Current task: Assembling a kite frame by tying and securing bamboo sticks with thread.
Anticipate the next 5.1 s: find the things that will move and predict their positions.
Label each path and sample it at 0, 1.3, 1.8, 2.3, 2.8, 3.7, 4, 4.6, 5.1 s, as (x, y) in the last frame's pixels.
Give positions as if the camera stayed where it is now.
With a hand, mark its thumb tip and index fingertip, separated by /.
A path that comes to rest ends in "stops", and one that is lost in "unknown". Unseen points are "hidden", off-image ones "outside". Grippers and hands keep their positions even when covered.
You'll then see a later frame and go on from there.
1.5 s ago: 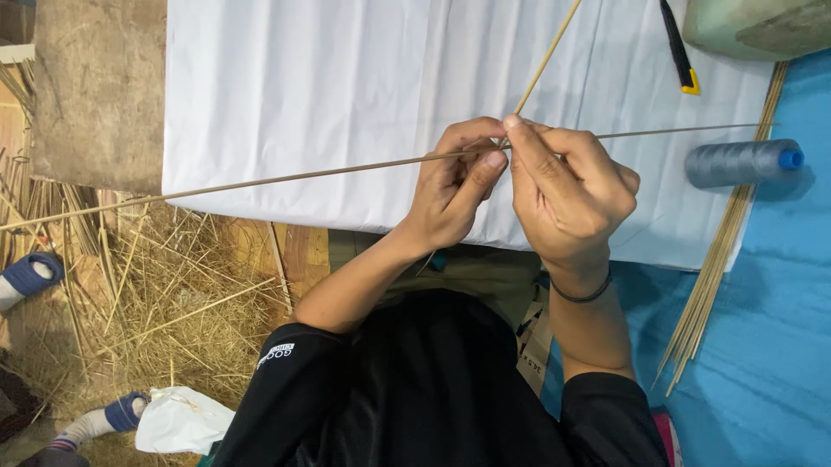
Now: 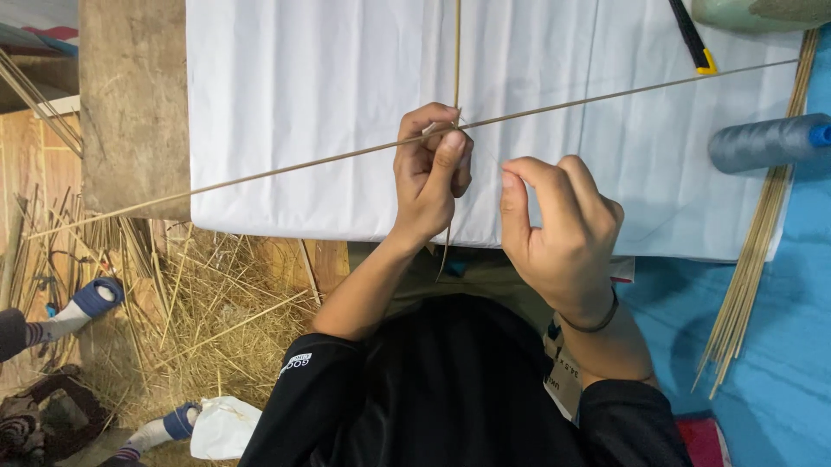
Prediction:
bamboo cross kite frame: (457, 127) (449, 124) (436, 93) (433, 82) (412, 84) (401, 97) (406, 101) stops
black and yellow utility knife: (692, 36) (692, 36) (692, 36) (692, 36) (692, 36) (671, 103) (591, 122) (461, 107) (465, 99)
thin grey thread: (486, 150) (498, 167) (518, 147) (502, 134) (503, 134) (478, 168) (478, 169) (463, 164) (458, 164)
left hand: (451, 133)/(451, 114) (449, 118)/(453, 123) (429, 85)/(430, 86) (434, 75)/(445, 65) (410, 77)/(421, 76) (411, 91)/(423, 89) (418, 95)/(426, 94) (414, 99)/(423, 94) (412, 99)/(419, 104)
right hand: (511, 170)/(506, 165) (537, 195)/(530, 196) (565, 175)/(552, 179) (541, 165)/(528, 171) (567, 154)/(562, 154) (680, 119)/(684, 121) (604, 136)/(592, 101) (488, 118)/(467, 90) (493, 82)/(486, 69)

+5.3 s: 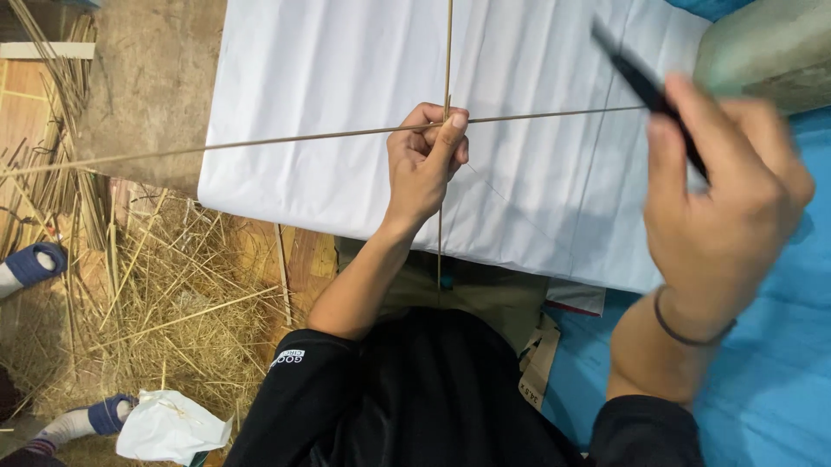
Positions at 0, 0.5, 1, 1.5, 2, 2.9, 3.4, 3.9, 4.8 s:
bamboo cross kite frame: (447, 123) (452, 116) (485, 221) (458, 252) (469, 300) (494, 288) (507, 305) (503, 314) (502, 332)
black and yellow utility knife: (653, 99) (632, 172) (635, 304) stops
thin grey thread: (504, 197) (507, 230) (510, 265) (559, 245) hidden hidden hidden hidden hidden
left hand: (459, 118)/(463, 124) (462, 113)/(468, 119) (497, 228)/(506, 219) (433, 255)/(457, 235) (446, 305)/(457, 290) (478, 305)/(491, 287) (489, 314)/(499, 298) (485, 322)/(498, 307) (483, 339)/(499, 324)
right hand: (640, 127)/(650, 96) (622, 177)/(633, 157) (516, 286)/(504, 277) (619, 229)/(612, 222) (559, 371)/(576, 404) (585, 297)/(559, 306) (541, 325)/(539, 324) (548, 323)/(540, 326) (531, 343)/(532, 359)

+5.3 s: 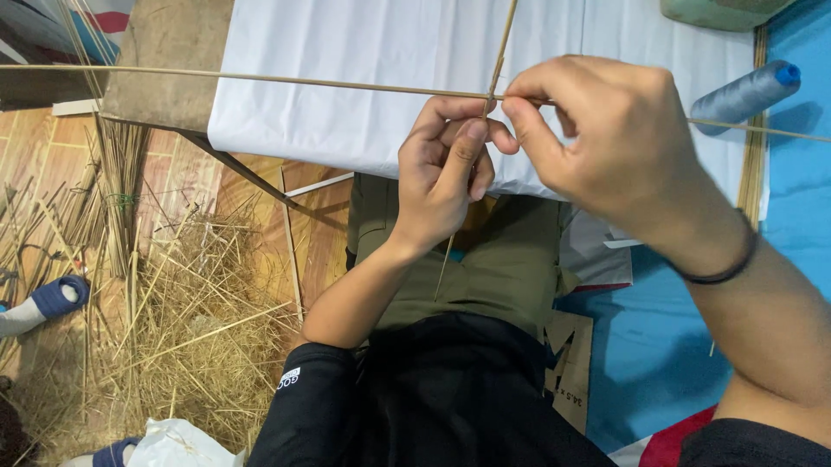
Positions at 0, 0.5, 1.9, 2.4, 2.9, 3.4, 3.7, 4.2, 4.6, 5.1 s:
bamboo cross kite frame: (491, 97) (486, 96) (500, 102) (502, 102) (496, 98) (492, 87) (441, 25) outside (340, 4) (350, 9)
left hand: (476, 127)/(486, 110) (473, 123)/(484, 104) (486, 129)/(496, 114) (488, 129)/(496, 113) (483, 125)/(491, 110) (479, 113)/(486, 97) (436, 49)/(443, 32) (356, 16)/(360, 1) (326, 18)/(333, 7) (332, 23)/(338, 14)
right hand: (515, 102)/(513, 100) (499, 85)/(509, 94) (518, 88)/(519, 99) (504, 93)/(520, 94) (512, 92)/(519, 106) (504, 81)/(507, 88) (486, 210)/(494, 184) (435, 294)/(433, 275) (423, 379)/(418, 338) (426, 377)/(414, 333)

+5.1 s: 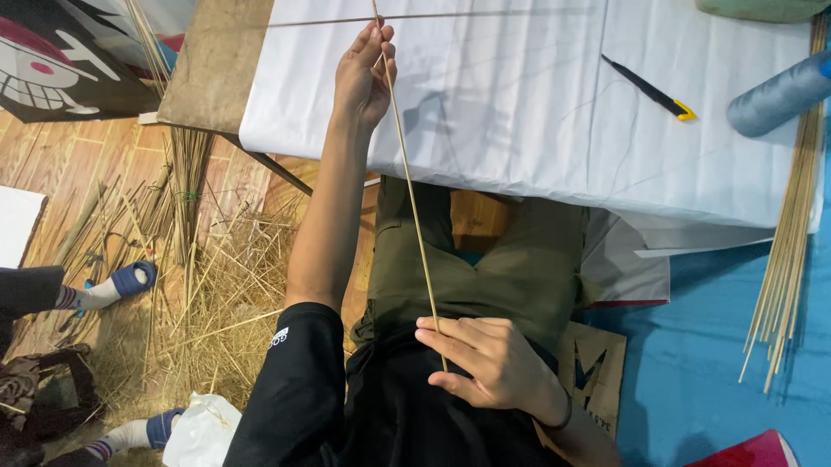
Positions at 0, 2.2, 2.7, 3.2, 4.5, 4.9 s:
bamboo cross kite frame: (379, 18) outside (457, 11) (459, 34) outside outside
left hand: (371, 31)/(378, 22) outside outside outside/(469, 2) outside outside
right hand: (429, 379)/(422, 335) (478, 318)/(472, 296) (481, 344)/(491, 317) (471, 338)/(472, 327) (417, 166)/(415, 179) (398, 201)/(390, 199)

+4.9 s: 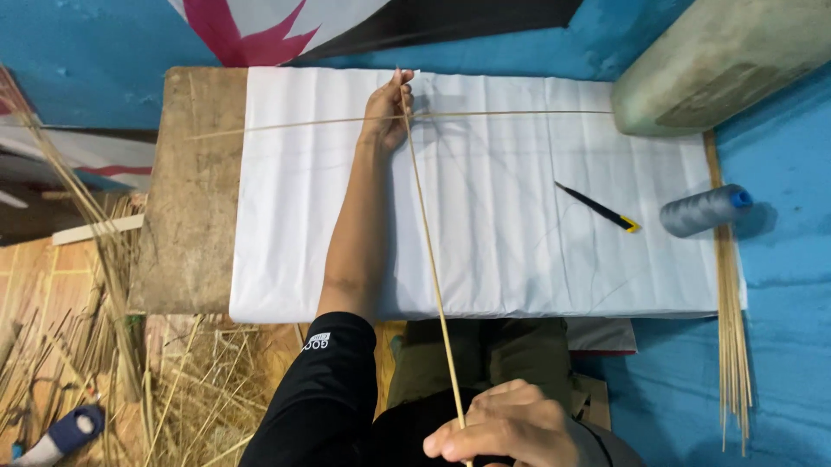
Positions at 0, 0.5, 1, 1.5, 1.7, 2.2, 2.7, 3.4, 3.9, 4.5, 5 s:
bamboo cross kite frame: (406, 115) (412, 124) (415, 134) (418, 155) (418, 158) (421, 154) (428, 156) (449, 88) (437, 148) (438, 173) (406, 179)
black and yellow utility knife: (599, 208) (599, 208) (599, 208) (599, 208) (599, 208) (599, 208) (599, 208) (599, 208) (599, 208) (599, 208) (586, 224)
left hand: (393, 71)/(408, 75) (395, 83)/(412, 87) (396, 90)/(413, 94) (404, 104)/(414, 113) (409, 109)/(415, 114) (411, 112)/(414, 118) (409, 107)/(419, 110) (401, 110)/(420, 109) (446, 183)/(430, 143) (447, 198)/(428, 154) (415, 200)/(398, 160)
right hand: (466, 461)/(453, 451) (464, 452)/(479, 452) (481, 460)/(481, 456) (454, 404)/(450, 396) (452, 404)/(449, 396) (454, 398)/(449, 393) (447, 177)/(467, 140) (461, 96)/(471, 87) (467, 141)/(463, 135) (468, 166)/(460, 155) (591, 237)/(591, 220)

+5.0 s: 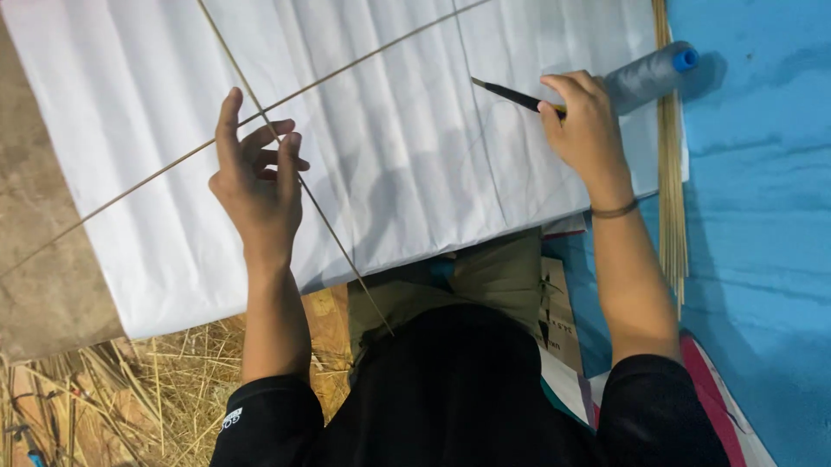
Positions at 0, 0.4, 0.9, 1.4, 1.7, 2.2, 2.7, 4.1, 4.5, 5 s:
bamboo cross kite frame: (262, 113) (254, 125) (248, 129) (243, 129) (202, 110) (119, 83) (165, 106) (139, 71) (137, 68) (138, 62)
black and yellow utility knife: (526, 100) (524, 10) outside stops
thin grey thread: (503, 131) (503, 131) (474, 128) (517, 122) (509, 148) (496, 190) (497, 188) (476, 124) (475, 120) (474, 117)
left hand: (291, 135)/(231, 92) (283, 146)/(224, 105) (279, 148)/(217, 112) (279, 148)/(216, 114) (250, 132)/(171, 93) (156, 110)/(91, 58) (341, 77)/(331, 43) (388, 53)/(384, 57) stops
right hand: (541, 109)/(538, 86) (526, 29)/(530, 13) (481, 124)/(472, 118) (517, 122)/(515, 118) (551, 50)/outside (433, 40)/outside (389, 83)/(388, 79) (416, 39)/(405, 35) (414, 29)/outside (406, 58)/(401, 61)

